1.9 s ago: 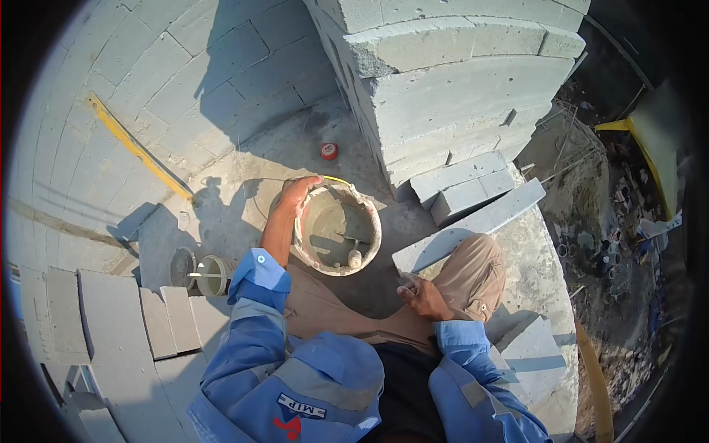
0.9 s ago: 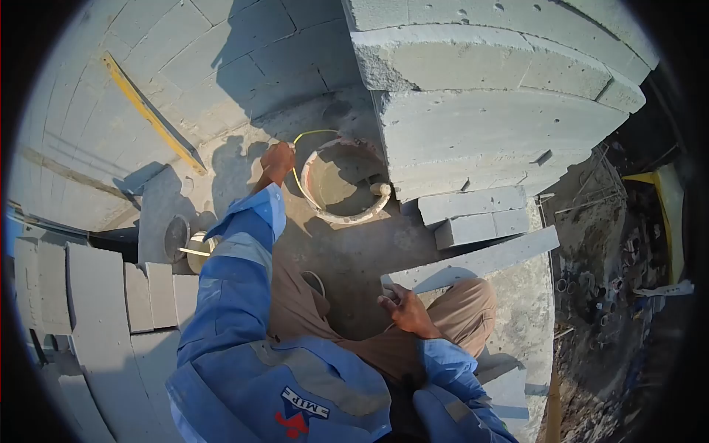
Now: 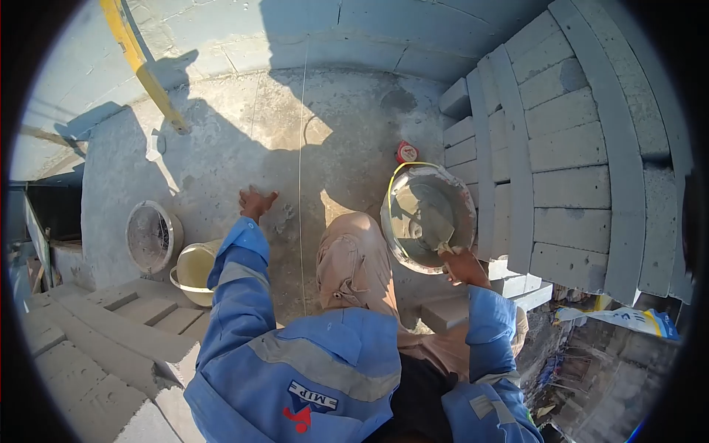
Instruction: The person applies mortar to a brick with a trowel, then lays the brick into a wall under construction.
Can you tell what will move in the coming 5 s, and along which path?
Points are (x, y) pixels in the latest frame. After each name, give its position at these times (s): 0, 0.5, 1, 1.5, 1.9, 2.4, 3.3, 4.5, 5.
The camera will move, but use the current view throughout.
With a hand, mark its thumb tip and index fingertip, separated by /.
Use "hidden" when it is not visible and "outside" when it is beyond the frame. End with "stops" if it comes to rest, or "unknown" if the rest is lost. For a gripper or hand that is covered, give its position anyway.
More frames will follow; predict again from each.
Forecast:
trowel: (440, 239) (420, 231) (417, 217) (432, 237) (444, 238) (384, 126) (316, 113) (321, 103) (321, 89)
left hand: (277, 194)/(249, 183) (293, 201)/(253, 185) stops
right hand: (438, 250)/(442, 258) (423, 247)/(436, 245) (414, 240)/(423, 234) (426, 275)/(438, 271) (435, 271)/(443, 274) (386, 173)/(396, 177) (318, 107)/(313, 113) (318, 99)/(317, 106) (321, 95)/(335, 98)

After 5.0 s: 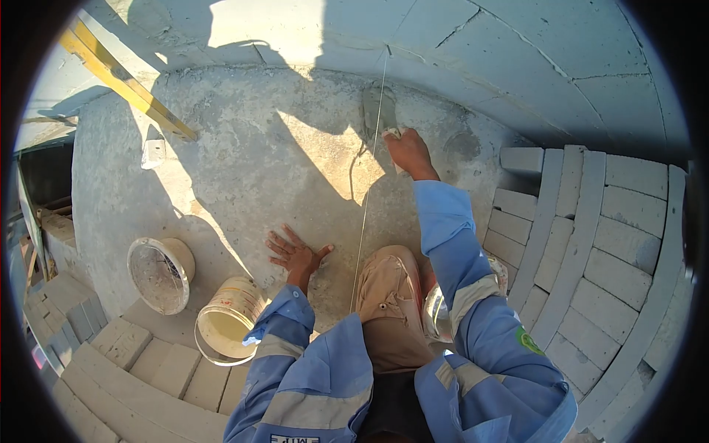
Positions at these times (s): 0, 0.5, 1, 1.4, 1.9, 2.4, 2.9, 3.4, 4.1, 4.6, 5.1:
trowel: (384, 122) (377, 163) (368, 193) (380, 167) (377, 176) (365, 206) (374, 194) (377, 198) (366, 221) (369, 194) (355, 229)
right hand: (386, 135)/(399, 135) (380, 182)/(388, 183) (372, 208)/(367, 212) (381, 181)/(389, 177) (382, 212)/(386, 206) (363, 217)/(357, 223) (378, 210)/(377, 217) (378, 235)/(386, 231) (363, 248)/(364, 245) (368, 222)/(382, 217) (359, 260)/(369, 255)

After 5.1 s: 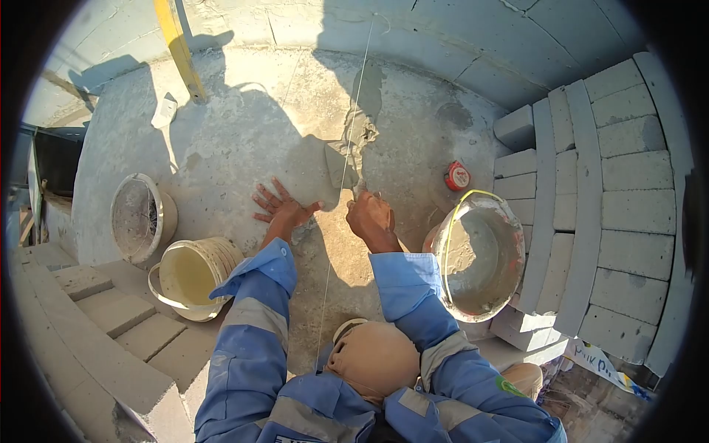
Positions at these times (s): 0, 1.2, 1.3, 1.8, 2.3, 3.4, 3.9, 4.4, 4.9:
trowel: (347, 172) (356, 143) (363, 140) (358, 157) (355, 183) (360, 162) (357, 153) (349, 155) (364, 138)
right hand: (350, 207)/(362, 205) (365, 156)/(368, 154) (361, 175)/(366, 172) (353, 195)/(365, 189) (358, 207)/(365, 210) (359, 194)/(372, 188) (355, 182)/(373, 179) (349, 188)/(363, 178) (362, 167)/(373, 162)

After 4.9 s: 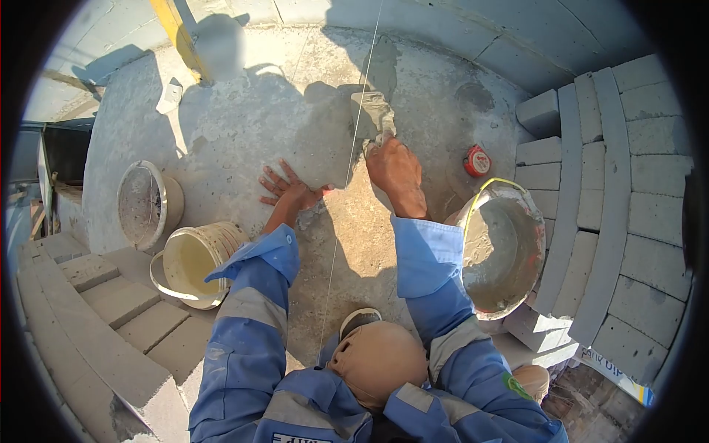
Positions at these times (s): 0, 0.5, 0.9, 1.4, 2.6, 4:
trowel: (376, 117) (370, 129) (362, 171) (354, 197) (493, 263) (362, 188)
right hand: (373, 148)/(386, 143) (369, 163)/(373, 159) (370, 203)/(380, 196) (362, 237)/(375, 217) (498, 294)/(506, 276) (366, 206)/(362, 205)

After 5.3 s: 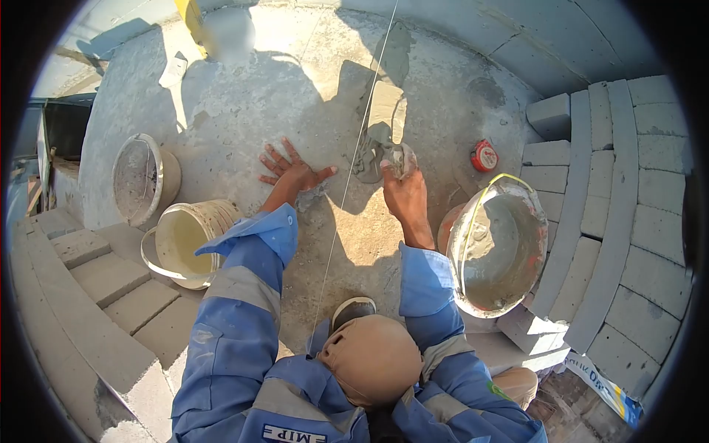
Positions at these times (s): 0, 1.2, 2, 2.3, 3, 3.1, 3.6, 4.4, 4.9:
trowel: (382, 155) (385, 149) (390, 66) (401, 44) (378, 137) (378, 163) (373, 199) (405, 62) (375, 129)
right hand: (387, 165)/(397, 156) (389, 182)/(405, 166) (388, 76)/(399, 75) (398, 61)/(402, 58) (378, 164)/(389, 158) (376, 196)/(390, 182) (375, 251)/(389, 227) (400, 72)/(413, 70) (374, 163)/(386, 161)

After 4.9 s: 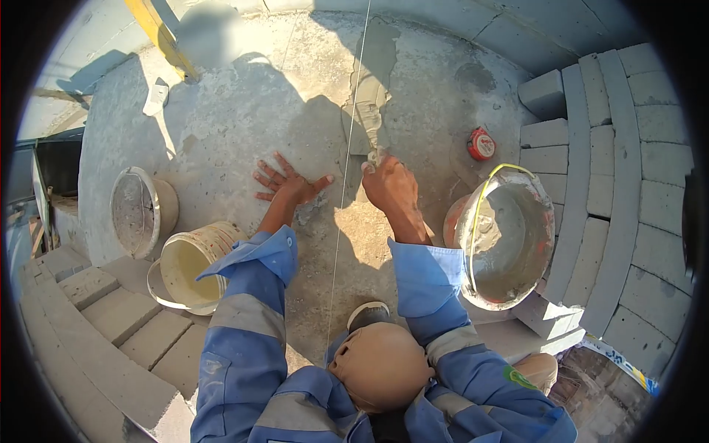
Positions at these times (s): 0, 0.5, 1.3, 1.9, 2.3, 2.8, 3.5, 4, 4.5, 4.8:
trowel: (366, 133) (381, 233) (415, 206) (390, 189) (392, 95) (374, 65) (374, 48) (363, 106) (374, 214) (340, 194)
right hand: (368, 168)/(381, 164) (394, 280)/(404, 258) (394, 257)/(414, 237) (369, 235)/(386, 220) (373, 128)/(391, 115) (357, 89)/(378, 68) (371, 52)/(369, 55) (358, 120)/(358, 117) (363, 268)/(377, 242) (348, 235)/(351, 218)

